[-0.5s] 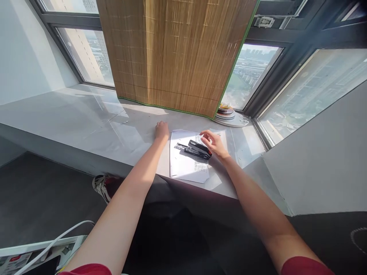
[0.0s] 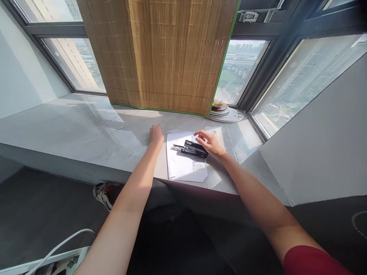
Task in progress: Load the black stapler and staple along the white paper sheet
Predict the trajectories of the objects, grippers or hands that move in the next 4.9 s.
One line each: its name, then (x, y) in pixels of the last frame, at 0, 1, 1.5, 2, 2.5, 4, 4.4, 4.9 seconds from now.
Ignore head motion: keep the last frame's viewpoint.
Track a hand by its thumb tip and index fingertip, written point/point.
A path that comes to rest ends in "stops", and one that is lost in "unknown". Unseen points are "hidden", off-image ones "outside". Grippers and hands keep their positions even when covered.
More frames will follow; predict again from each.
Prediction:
black stapler: (194, 149) (194, 149) (195, 148) (196, 147) (190, 150) (222, 162) (220, 163) (219, 163)
right hand: (195, 138)/(195, 138) (192, 147)/(191, 144) (192, 148)/(190, 145) (196, 147)/(193, 143) (192, 151)/(184, 146) (224, 162)/(216, 158) (222, 163)/(213, 159) (221, 164)/(212, 163)

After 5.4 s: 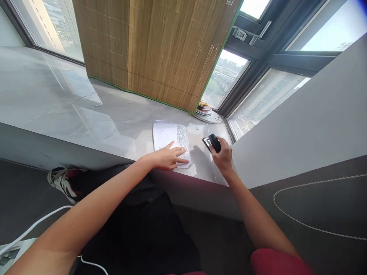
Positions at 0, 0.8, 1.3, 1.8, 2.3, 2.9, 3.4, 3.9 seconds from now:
black stapler: (213, 144) (201, 145) (201, 145) (201, 145) (201, 145) (171, 137) stops
left hand: (176, 161)/(188, 162) (174, 151)/(172, 156) (176, 152)/(173, 157) (169, 144)/(168, 151) (154, 138)/(158, 134) (149, 140)/(153, 132) (146, 127)/(149, 130) (145, 126)/(150, 127)

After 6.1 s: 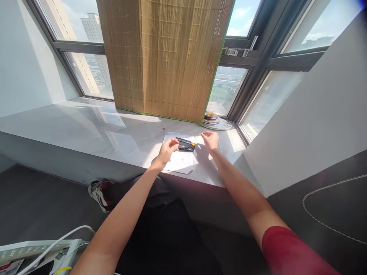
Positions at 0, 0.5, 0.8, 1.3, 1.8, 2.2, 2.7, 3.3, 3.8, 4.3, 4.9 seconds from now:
black stapler: (185, 145) (185, 145) (185, 145) (183, 143) (184, 141) (185, 141) (185, 140) (186, 139) (190, 138) (193, 138) (190, 140)
small strip of staples: hidden (164, 129) (164, 132) (166, 126) (175, 133) (178, 133) (178, 138) (179, 137) (180, 136) hidden hidden
left hand: (180, 145)/(178, 144) (159, 130)/(162, 131) (163, 132)/(166, 132) (168, 127)/(165, 126) (177, 132)/(175, 133) (179, 134)/(178, 131) (181, 140)/(179, 139) (181, 139)/(179, 138) (179, 137)/(178, 135) (178, 137)/(178, 136) (182, 140)/(181, 139)
right hand: (201, 135)/(201, 136) (206, 135)/(209, 136) (198, 131)/(199, 135) (182, 146)/(179, 137) (184, 145)/(181, 135) (184, 144)/(182, 135) (185, 143)/(182, 135) (185, 141)/(183, 134) (188, 140)/(186, 133) (190, 141)/(189, 133) (188, 143)/(185, 135)

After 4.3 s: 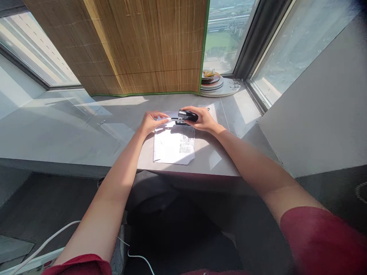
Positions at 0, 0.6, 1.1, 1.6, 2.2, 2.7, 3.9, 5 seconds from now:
black stapler: (187, 118) (183, 121) (182, 124) (201, 129) (209, 148) (208, 150) (205, 150) (180, 125)
left hand: (169, 120)/(168, 118) (174, 124)/(173, 121) (174, 126)/(172, 126) (181, 133)/(179, 132) (197, 154)/(198, 145) (198, 155)/(199, 141) (201, 158)/(200, 145) (175, 141)/(176, 142)
right hand: (184, 122)/(181, 111) (182, 125)/(176, 115) (179, 128)/(174, 119) (198, 135)/(196, 124) (207, 151)/(203, 141) (206, 153)/(198, 144) (202, 151)/(197, 144) (184, 128)/(183, 125)

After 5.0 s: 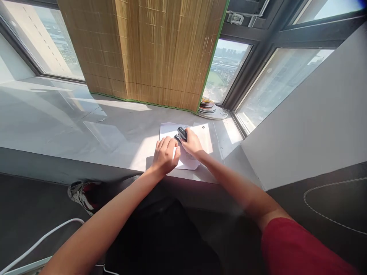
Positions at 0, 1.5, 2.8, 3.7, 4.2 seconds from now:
black stapler: (182, 135) (155, 136) (156, 138) (152, 136) (147, 139)
white paper sheet: (179, 146) (149, 147) stops
left hand: (178, 148)/(178, 149) (148, 144)/(149, 139) unknown
right hand: (183, 140)/(183, 136) (164, 120)/(162, 117) (164, 140)/(163, 137) (156, 141)/(155, 139) (154, 141)/(147, 140)

